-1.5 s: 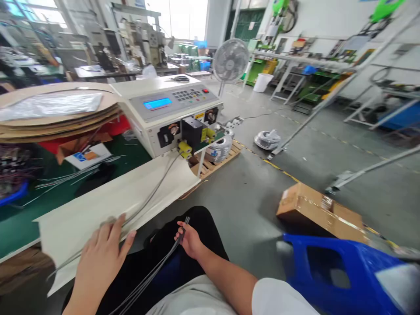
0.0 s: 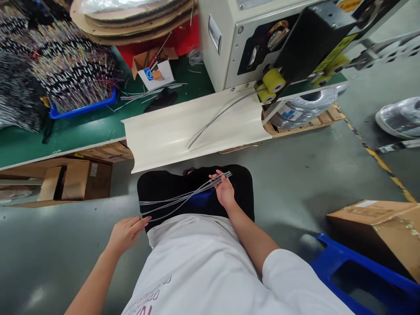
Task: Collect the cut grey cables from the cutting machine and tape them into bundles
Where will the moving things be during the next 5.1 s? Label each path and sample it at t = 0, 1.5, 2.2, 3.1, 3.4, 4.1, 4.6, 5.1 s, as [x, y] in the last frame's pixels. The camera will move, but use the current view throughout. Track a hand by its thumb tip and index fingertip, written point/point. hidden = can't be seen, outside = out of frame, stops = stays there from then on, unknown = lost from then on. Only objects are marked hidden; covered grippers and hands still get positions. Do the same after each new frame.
bundle of grey cables: [186, 196] [200, 196] [192, 195] [186, 197] [184, 195] [192, 195] [189, 196] [186, 196]
grey cable: [220, 114] [173, 141] [186, 183] hidden hidden hidden hidden hidden
grey cable: hidden hidden hidden [185, 137] [185, 137] [185, 137] [179, 155] [179, 203]
left hand: [143, 224]/[150, 218] [195, 154]/[193, 130] [165, 197]/[174, 189] [161, 211]/[168, 200] [134, 211]/[140, 201] [193, 172]/[203, 158] [179, 163]/[179, 152] [168, 213]/[173, 207]

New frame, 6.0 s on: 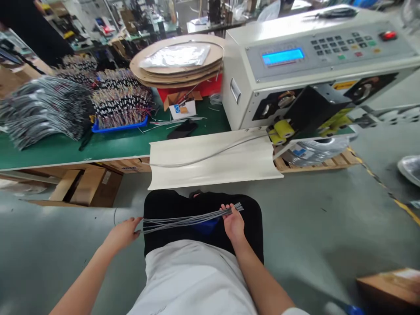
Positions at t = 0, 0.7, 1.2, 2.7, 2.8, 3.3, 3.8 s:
grey cable: [210, 156] [210, 156] [196, 168] [174, 238] [172, 239] [168, 237] hidden
left hand: [137, 230]/[142, 218] [185, 128]/[180, 130] [198, 183]/[196, 166] [166, 246]/[170, 242] [166, 244]/[169, 239] [164, 242]/[167, 237] [151, 238]/[159, 217]

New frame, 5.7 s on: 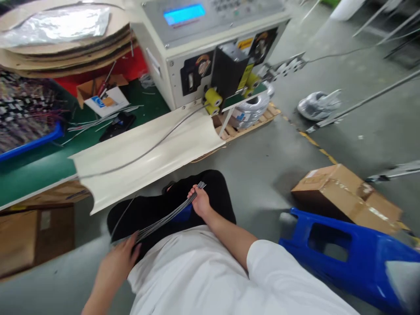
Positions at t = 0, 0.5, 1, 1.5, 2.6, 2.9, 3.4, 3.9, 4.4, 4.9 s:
grey cable: [144, 154] [144, 154] [144, 154] [139, 170] hidden hidden hidden hidden hidden hidden
grey cable: hidden hidden hidden hidden [142, 158] [142, 158] [142, 158] [134, 166] [144, 183] [160, 230]

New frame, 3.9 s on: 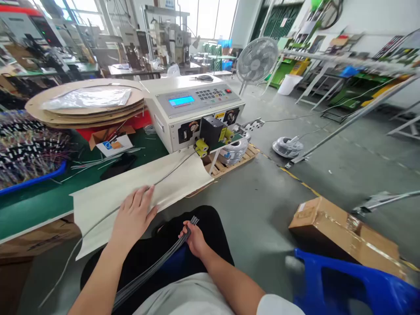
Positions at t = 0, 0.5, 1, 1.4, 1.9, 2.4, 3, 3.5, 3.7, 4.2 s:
bundle of grey cables: [157, 265] [151, 267] [155, 262] [154, 263] [147, 270] [160, 259] [157, 263] [150, 267] [154, 264] [154, 264]
grey cable: [135, 200] [140, 218] [148, 279] hidden hidden hidden hidden hidden hidden hidden
grey cable: hidden hidden hidden [131, 199] [131, 199] [131, 199] [140, 200] [137, 230] [141, 259] [139, 291]
left hand: [158, 206]/[154, 186] [139, 226]/[137, 214] [129, 303]/[141, 284] [126, 305]/[137, 286] outside/[90, 307] [137, 275]/[147, 252] [156, 212]/[148, 191] [119, 248]/[125, 234] [111, 288]/[126, 271] outside/[129, 297]

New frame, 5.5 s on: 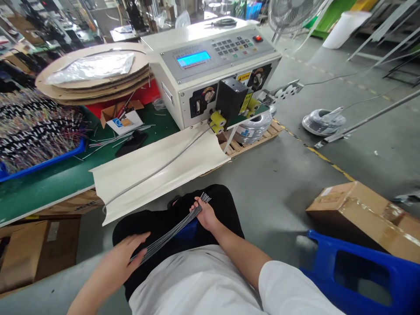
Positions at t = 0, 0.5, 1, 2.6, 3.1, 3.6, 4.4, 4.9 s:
bundle of grey cables: [169, 235] [172, 235] [180, 226] [173, 234] [175, 232] [167, 238] [168, 235] [165, 237]
grey cable: [156, 171] [162, 186] [168, 233] hidden hidden hidden hidden hidden
grey cable: hidden hidden hidden [144, 181] [151, 179] [153, 207] [159, 256] hidden
left hand: [140, 252]/[147, 237] [169, 193]/[162, 176] [149, 251]/[158, 237] [151, 251]/[159, 237] [168, 189]/[156, 171] [136, 226]/[140, 215] [148, 269]/[153, 261] [113, 277]/[112, 264]

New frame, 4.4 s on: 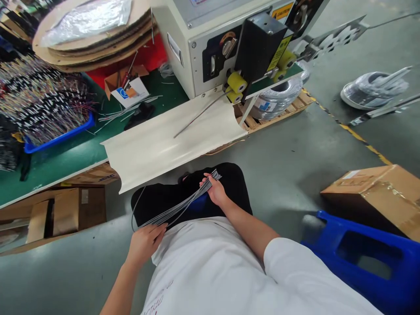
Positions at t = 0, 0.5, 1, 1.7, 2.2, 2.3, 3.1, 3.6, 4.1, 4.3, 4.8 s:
bundle of grey cables: [179, 207] [176, 208] [175, 212] [187, 204] [180, 207] [185, 203] [182, 206] [175, 210] [182, 209] [189, 203] [179, 209]
grey cable: [199, 115] [199, 115] [199, 115] [168, 162] [167, 203] [172, 211] hidden hidden hidden hidden hidden
grey cable: hidden hidden hidden hidden hidden hidden [173, 124] [173, 124] [173, 124] [165, 157] [164, 173]
left hand: [162, 232]/[166, 226] [134, 235]/[133, 225] [146, 225]/[151, 219] [178, 171]/[168, 149] [157, 208]/[159, 199] [160, 219]/[164, 212] [165, 226]/[167, 221] [135, 233]/[135, 223] [169, 196]/[178, 188] [176, 165]/[171, 147] [164, 176]/[158, 166]

